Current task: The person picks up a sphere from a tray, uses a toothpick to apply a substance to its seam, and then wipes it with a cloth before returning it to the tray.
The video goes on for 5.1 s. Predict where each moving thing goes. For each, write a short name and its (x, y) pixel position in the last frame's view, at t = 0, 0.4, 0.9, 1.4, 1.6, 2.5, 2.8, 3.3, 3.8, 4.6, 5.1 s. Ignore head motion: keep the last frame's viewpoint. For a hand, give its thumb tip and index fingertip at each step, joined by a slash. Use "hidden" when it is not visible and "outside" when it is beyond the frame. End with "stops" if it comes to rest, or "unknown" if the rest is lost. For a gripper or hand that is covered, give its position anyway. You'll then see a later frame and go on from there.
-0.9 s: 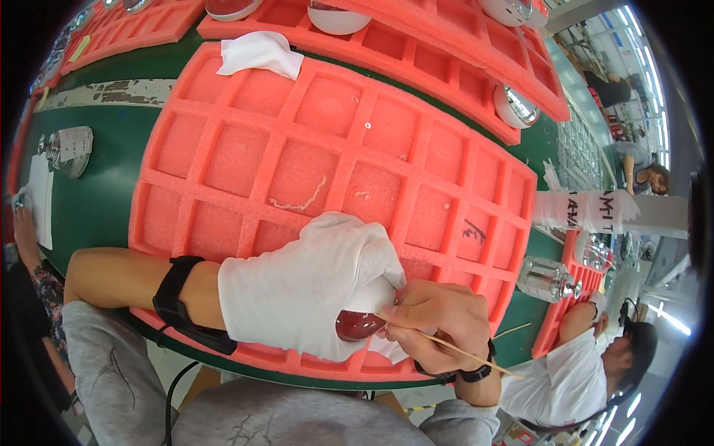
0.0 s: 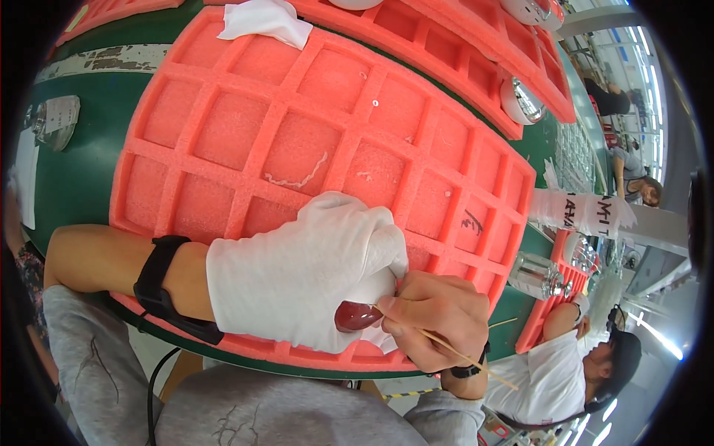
thin wooden stick: (446, 346) (446, 339) (437, 345) (419, 343) (447, 345) (441, 355) (446, 352) (449, 350) (439, 352) (449, 341) (433, 348)
left hand: (355, 319)/(374, 293) (353, 316)/(396, 282) (355, 313)/(389, 288) (372, 315)/(364, 287) (369, 318)/(355, 291) (359, 318)/(379, 286) (373, 314)/(358, 288) (377, 323)/(354, 292) (351, 314)/(366, 284) (358, 314)/(365, 284) (359, 312)/(369, 279)

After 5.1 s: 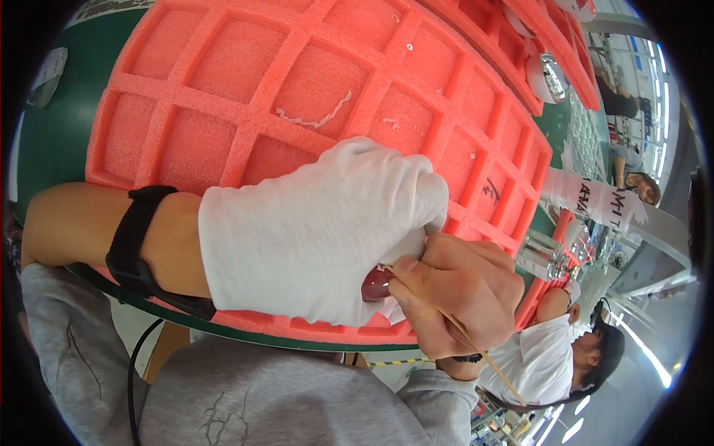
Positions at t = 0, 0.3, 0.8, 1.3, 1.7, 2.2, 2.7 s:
red and white sphere: (386, 270) (389, 259) (378, 276) (367, 270) (380, 265) (381, 262) (370, 265)
thin wooden stick: (457, 327) (514, 329) (464, 315) (454, 311) (471, 319) (517, 350) (475, 316)
left hand: (370, 281)/(384, 244) (354, 292)/(377, 249) (335, 257)/(354, 224) (323, 255)/(368, 219) (335, 251)/(362, 226) (347, 263)/(386, 234) (337, 272)/(378, 244)
right hand: (388, 278)/(404, 275) (434, 285)/(447, 264) (399, 272)/(415, 269) (390, 273)/(416, 267) (400, 306)/(418, 287) (474, 297)/(453, 267) (442, 298)/(426, 276)

